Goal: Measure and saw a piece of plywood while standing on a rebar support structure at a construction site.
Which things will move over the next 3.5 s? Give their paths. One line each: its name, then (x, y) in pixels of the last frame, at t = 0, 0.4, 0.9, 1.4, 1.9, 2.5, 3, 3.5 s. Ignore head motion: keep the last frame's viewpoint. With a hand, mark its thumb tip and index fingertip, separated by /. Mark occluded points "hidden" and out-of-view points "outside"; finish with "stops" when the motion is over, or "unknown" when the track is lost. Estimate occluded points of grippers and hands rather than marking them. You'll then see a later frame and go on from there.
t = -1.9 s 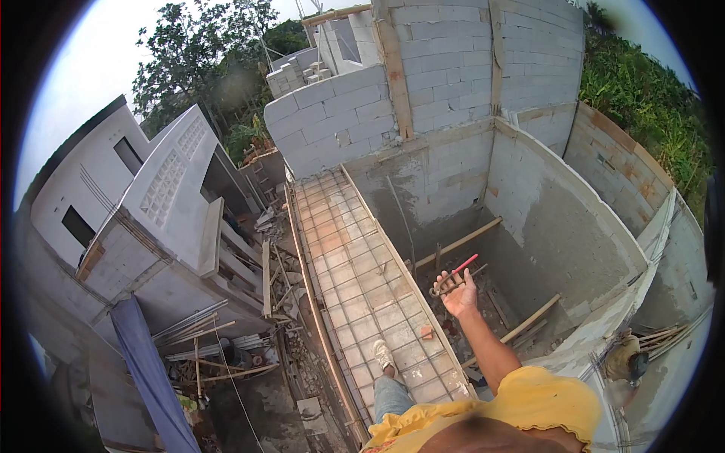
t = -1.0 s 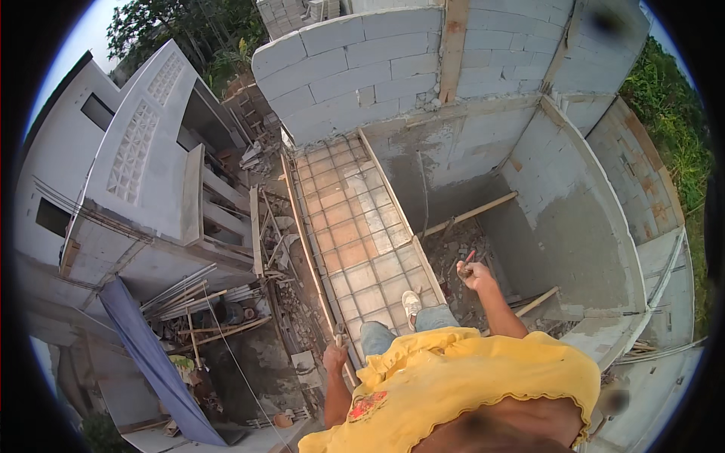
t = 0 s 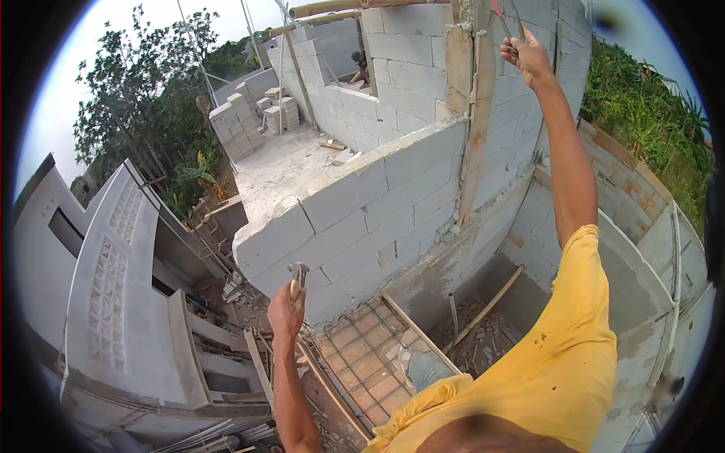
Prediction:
claw hammer with wooden handle: (296, 285) (300, 194) (327, 185) (323, 191) (324, 193) (321, 191) (324, 166) (376, 183)
red-handled pliers: (507, 27) outside outside hidden hidden hidden hidden hidden
left hand: (305, 301)/(297, 296) (315, 186)/(311, 181) (341, 177)/(343, 171) (337, 187)/(342, 178) (337, 190)/(342, 179) (335, 190)/(340, 179) (335, 162)/(337, 154) (336, 154)/(340, 149)
right hand: (510, 37)/(515, 33) outside outside outside outside (364, 186)/(374, 185) (322, 205)/(344, 191) (360, 189)/(365, 192)

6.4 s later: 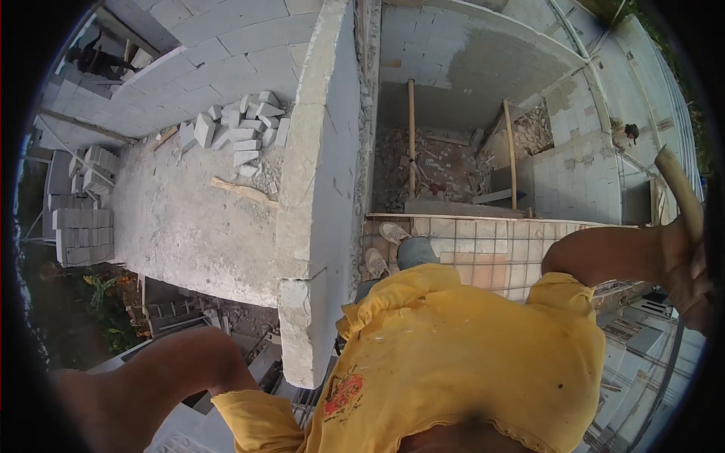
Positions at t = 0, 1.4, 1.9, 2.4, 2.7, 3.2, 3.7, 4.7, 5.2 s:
claw hammer with wooden handle: (683, 204) (493, 315) (468, 328) (480, 345) (513, 341) (558, 332) hidden hidden (649, 292)

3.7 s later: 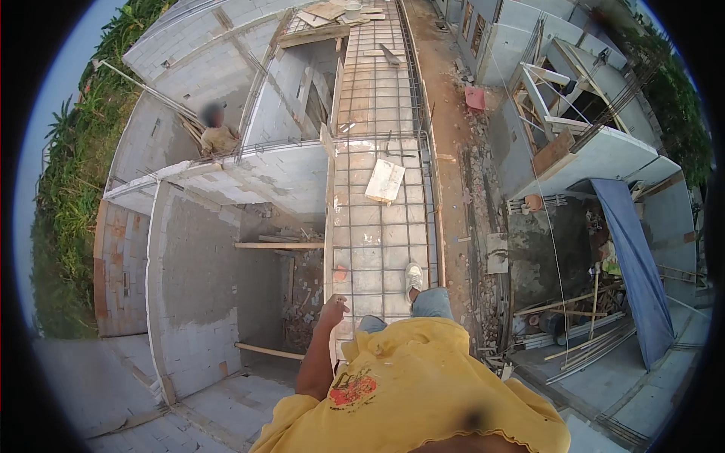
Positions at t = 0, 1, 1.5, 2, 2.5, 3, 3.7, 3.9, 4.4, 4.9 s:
claw hammer with wooden handle: hidden hidden (431, 67) (408, 37) (406, 19) (405, 5) outside outside (362, 6) (360, 9)
left hand: (342, 301)/(344, 301) (311, 134)/(312, 139) (324, 65)/(326, 67) (338, 86)/(338, 89) (319, 11)/(319, 14) (331, 24)/(333, 26) outside outside/(341, 2) outside (363, 1)/(362, 3)
right hand: (460, 350)/(463, 347) (467, 200)/(468, 204) (430, 67)/(434, 68) (403, 35)/(405, 36) (416, 44)/(417, 47) (400, 3)/(402, 4) outside outside (366, 2)/(364, 3) (357, 4)/(356, 3)

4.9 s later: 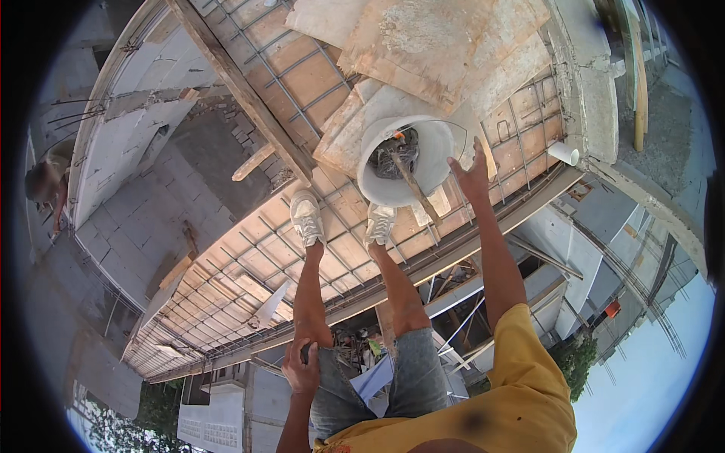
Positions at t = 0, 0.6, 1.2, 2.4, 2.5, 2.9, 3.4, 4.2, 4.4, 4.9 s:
white plastic bucket: (406, 161) (406, 161) (492, 154) (501, 177) stops
large weathered plywood sheet: (413, 40) (413, 40) (413, 40) (407, 36) (394, 189) (343, 403) (431, 273) (365, 232) (241, 262) (138, 266)
left hand: (315, 345)/(307, 341) (310, 339)/(304, 337) (308, 341)/(301, 338) (333, 382)/(309, 382) (333, 418)/(339, 445) (357, 419)/(367, 420) (443, 391)/(452, 380) (347, 390)/(320, 370) (316, 392)/(294, 376) (253, 376)/(237, 367)
right hand: (450, 156)/(472, 138) (522, 189)/(515, 208) (497, 165)/(522, 158) (515, 213)/(497, 215) (529, 311)/(508, 302) (555, 380)/(522, 357) (539, 164)/(541, 147) (387, 179)/(395, 157) (247, 259)/(244, 193) (147, 268)/(128, 248)

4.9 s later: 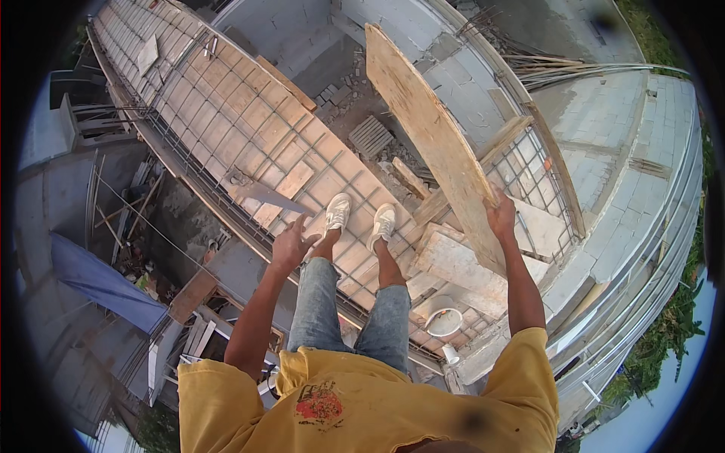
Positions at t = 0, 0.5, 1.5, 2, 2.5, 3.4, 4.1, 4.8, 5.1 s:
large weathered plywood sheet: (436, 142) (383, 138) (372, 145) (371, 145) (368, 151) (353, 142) (354, 145) (355, 139) (355, 137)
left hand: (318, 237)/(306, 212) (356, 104)/(383, 95) (333, 94)/(346, 86) (333, 100)/(340, 90) (324, 105)/(332, 96) (282, 66)/(278, 52) (273, 73)/(264, 63) (299, 126)/(300, 122) (296, 117)/(298, 115)
right hand: (484, 201)/(490, 185) (434, 180)/(435, 165) (404, 176)/(407, 163) (408, 182)/(412, 170) (402, 185)/(403, 170) (401, 190)/(402, 177) (400, 190)/(399, 176) (403, 187)/(405, 172) (405, 187)/(407, 173)

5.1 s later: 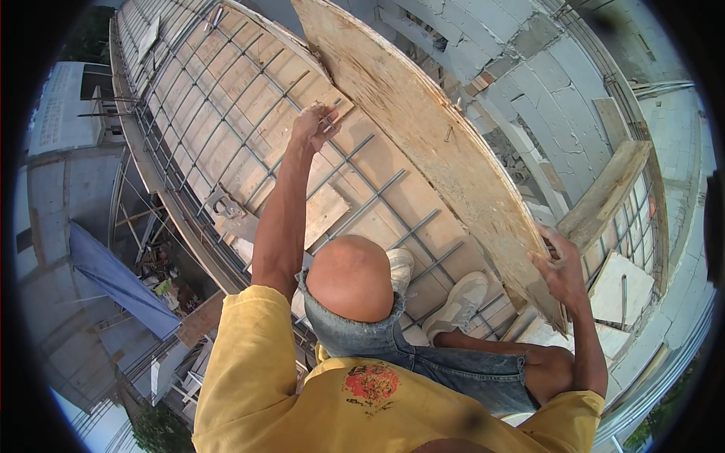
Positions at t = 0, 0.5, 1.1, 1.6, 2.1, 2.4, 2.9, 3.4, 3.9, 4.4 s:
large weathered plywood sheet: (431, 147) (430, 136) (426, 137) (424, 136) (425, 137) (427, 137) (446, 132) (453, 135) (530, 103) (545, 50)
metal nail: (334, 105) (332, 95) hidden hidden hidden hidden hidden hidden (375, 25) outside
left hand: (320, 105)/(325, 103) (334, 97)/(333, 98) (333, 97)/(334, 98) (340, 92)/(339, 92) (336, 93)/(336, 93) (338, 97)/(336, 97) (356, 84)/(359, 90) (355, 111)/(363, 116) (374, 30)/(385, 32) outside
right hand: (532, 260)/(536, 229) (534, 260)/(536, 230) (534, 260)/(539, 232) (531, 262)/(538, 234) (532, 261)/(537, 234) (533, 262)/(540, 234) (537, 259)/(542, 229) (550, 223)/(553, 197) (630, 237)/(638, 203) (638, 189)/(640, 160)

